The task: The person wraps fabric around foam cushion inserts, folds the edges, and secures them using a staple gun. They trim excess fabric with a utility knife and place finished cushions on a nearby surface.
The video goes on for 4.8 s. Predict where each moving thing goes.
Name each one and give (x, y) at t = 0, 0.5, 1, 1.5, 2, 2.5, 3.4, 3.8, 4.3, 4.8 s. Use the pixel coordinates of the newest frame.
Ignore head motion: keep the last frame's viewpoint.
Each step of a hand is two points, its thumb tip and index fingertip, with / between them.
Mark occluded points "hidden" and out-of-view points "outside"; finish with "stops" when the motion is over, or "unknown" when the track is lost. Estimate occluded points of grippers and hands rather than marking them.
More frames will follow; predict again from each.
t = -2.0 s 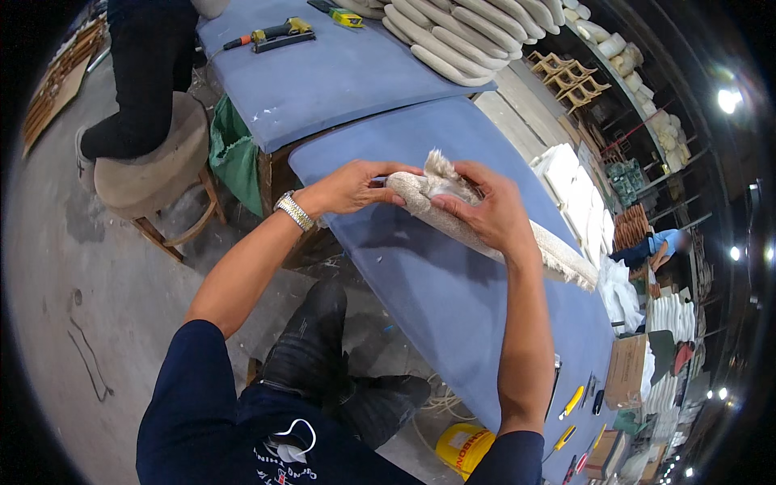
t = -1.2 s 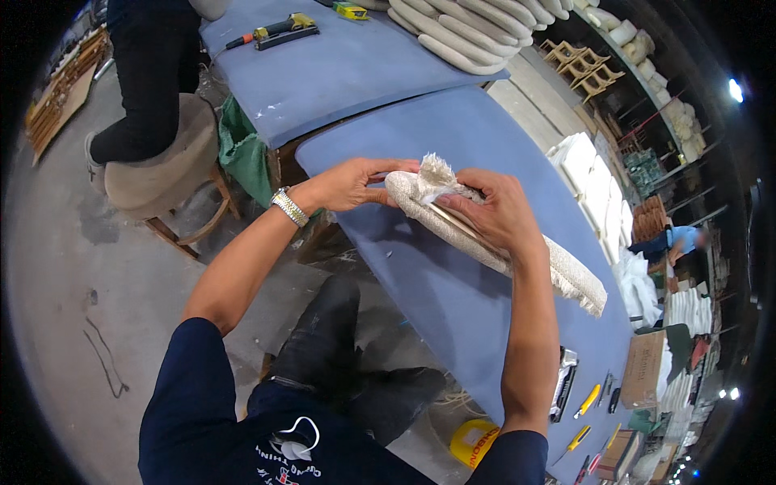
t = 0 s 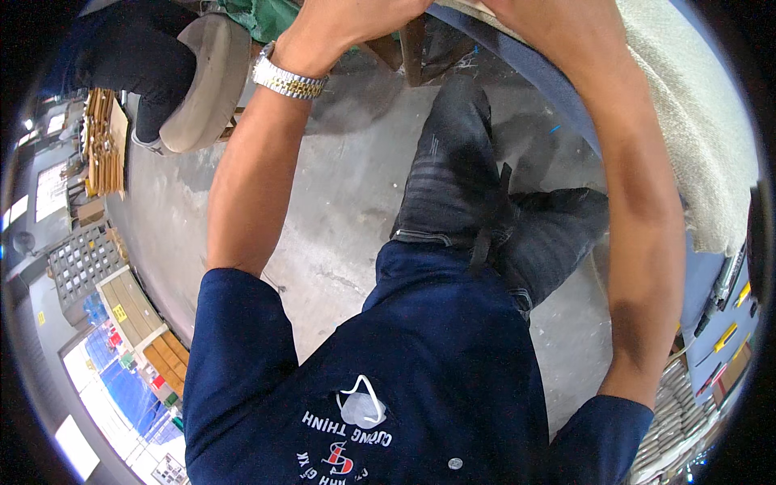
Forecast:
cream cushion with frayed fabric edge: (685, 103) (683, 117) (620, 58) (601, 54) (611, 47) (597, 24) (693, 86) (684, 76) (673, 90) (632, 70)
left hand: outside outside outside (399, 7)/outside (431, 19)/outside (439, 10)/outside outside outside outside outside
right hand: outside outside outside (732, 317)/(739, 321) unknown

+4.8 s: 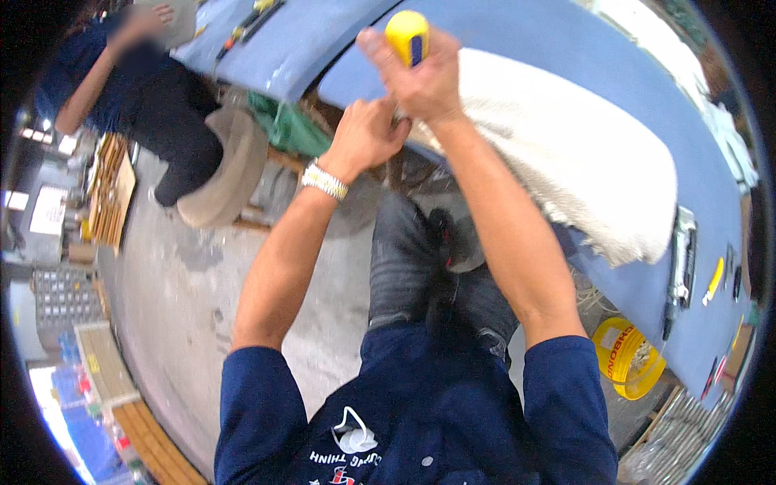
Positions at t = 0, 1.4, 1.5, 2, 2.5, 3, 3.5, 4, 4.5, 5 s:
cream cushion with frayed fabric edge: (558, 152) (520, 159) (525, 154) (529, 175) (521, 157) (574, 229) (589, 406) (499, 462) (460, 470) outside
yellow-handled screwdriver: (407, 42) (704, 257) stops
left hand: (405, 124)/(390, 119) (371, 209)/(368, 213) (382, 135)/(376, 140) (429, 100)/(412, 128) (391, 59)/(429, 79) (610, 77)/(586, 85) (694, 357)/(685, 341) outside (550, 484)/(553, 474) (587, 468)/(589, 459)
right hand: (353, 40)/(377, 56) (652, 235)/(650, 225) (612, 235)/(618, 228) (617, 224)/(606, 232) (633, 234)/(637, 230) (578, 375)/(565, 367) outside/(526, 484) outside outside outside

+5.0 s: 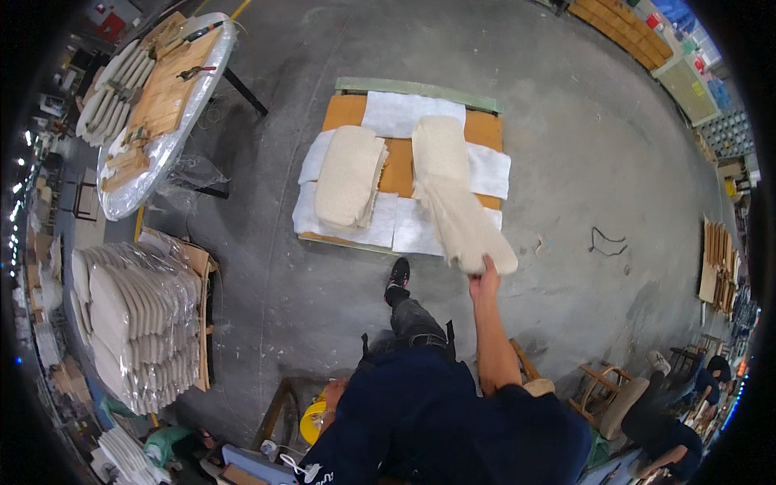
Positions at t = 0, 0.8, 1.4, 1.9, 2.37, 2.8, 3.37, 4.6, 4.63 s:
cream cushion with frayed fabric edge: (467, 224) (442, 160) (442, 160) (442, 160) (442, 160) hidden hidden hidden hidden
left hand: (343, 376)/(342, 377) (292, 300)/(293, 301) (352, 217)/(353, 218) (383, 288)/(379, 288) (447, 306)/(443, 301) (535, 274)/(532, 273) (558, 280)/(555, 277) (568, 437)/(564, 435) (566, 443)/(562, 441)
right hand: (483, 256)/(491, 252) (421, 292)/(421, 289) (475, 441)/(484, 428) unknown

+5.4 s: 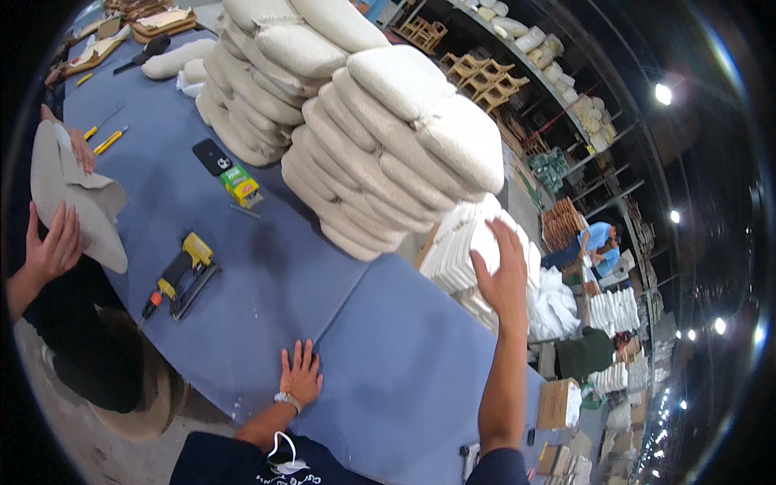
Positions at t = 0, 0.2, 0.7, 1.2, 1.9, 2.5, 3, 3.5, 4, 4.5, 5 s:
beige cushion with loose fabric cover: (464, 143) (470, 132) (524, 321) (418, 409) (398, 400) (461, 417) (440, 463) (445, 455) (538, 421) (515, 448) (535, 437)
silver pneumatic staple gun: (475, 462) (475, 462) (475, 462) (475, 462) (483, 449) (490, 446) (504, 452) stops
left hand: (323, 378)/(317, 356) (328, 380)/(323, 358) (324, 375)/(319, 353) (343, 389)/(338, 380) (378, 422)/(363, 424) (451, 442)/(442, 418) outside/(393, 466) (421, 481)/(401, 464) (543, 442)/(532, 416) (547, 438)/(529, 419) (547, 434)/(545, 415)
right hand: (476, 256)/(490, 224) (465, 171)/(483, 141) (523, 399)/(518, 391) (367, 455)/(365, 449) (467, 460)/(477, 454) (481, 451)/(487, 449) (483, 423)/(477, 421) (495, 402)/(483, 407) (565, 382)/(551, 378) (557, 393)/(544, 391) (561, 392)/(546, 392)

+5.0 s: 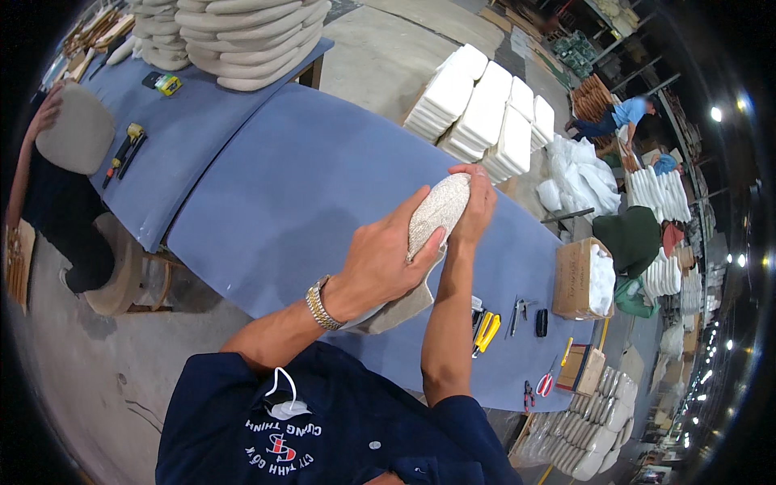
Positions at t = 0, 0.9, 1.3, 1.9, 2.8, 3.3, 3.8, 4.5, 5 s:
beige cushion with loose fabric cover: (424, 249) (411, 255) (368, 283) (352, 271) (368, 281) (364, 273) (364, 263) (371, 259) (365, 257)
left hand: (435, 235)/(421, 190) (384, 264)/(391, 234) (379, 238)/(379, 237) (359, 255)/(358, 247) (390, 192)/(400, 195) (420, 184)/(407, 206) (388, 199)/(391, 192) (408, 185)/(413, 191) (407, 191)/(415, 186)
right hand: (480, 169)/(452, 173) (483, 153)/(453, 158) (448, 197)/(427, 196) (412, 204)/(421, 190) (425, 202)/(425, 199) (413, 200)/(409, 200) (406, 194)/(399, 197) (407, 206)/(404, 211) (403, 212)/(404, 212)

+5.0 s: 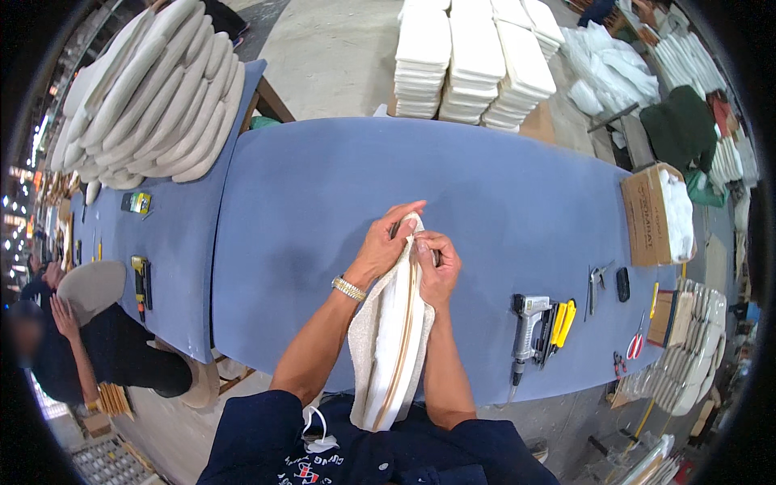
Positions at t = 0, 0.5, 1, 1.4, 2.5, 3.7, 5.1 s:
beige cushion with loose fabric cover: (392, 325) (408, 329) (408, 328) (400, 323) (409, 325) (352, 323) (325, 358)
silver pneumatic staple gun: (531, 330) (536, 320) (471, 256) (466, 252) (451, 244) (490, 318) hidden
left hand: (414, 221)/(423, 206) (424, 238)/(429, 201) (425, 247)/(428, 201) (425, 248)/(431, 203) (434, 194)/(439, 226) (332, 218)/(324, 220) unknown
right hand: (420, 251)/(421, 250) (528, 327)/(548, 312) (471, 277)/(458, 224) (473, 277)/(443, 224) (453, 266)/(426, 216) (495, 303)/(504, 284) (295, 254)/(291, 262)

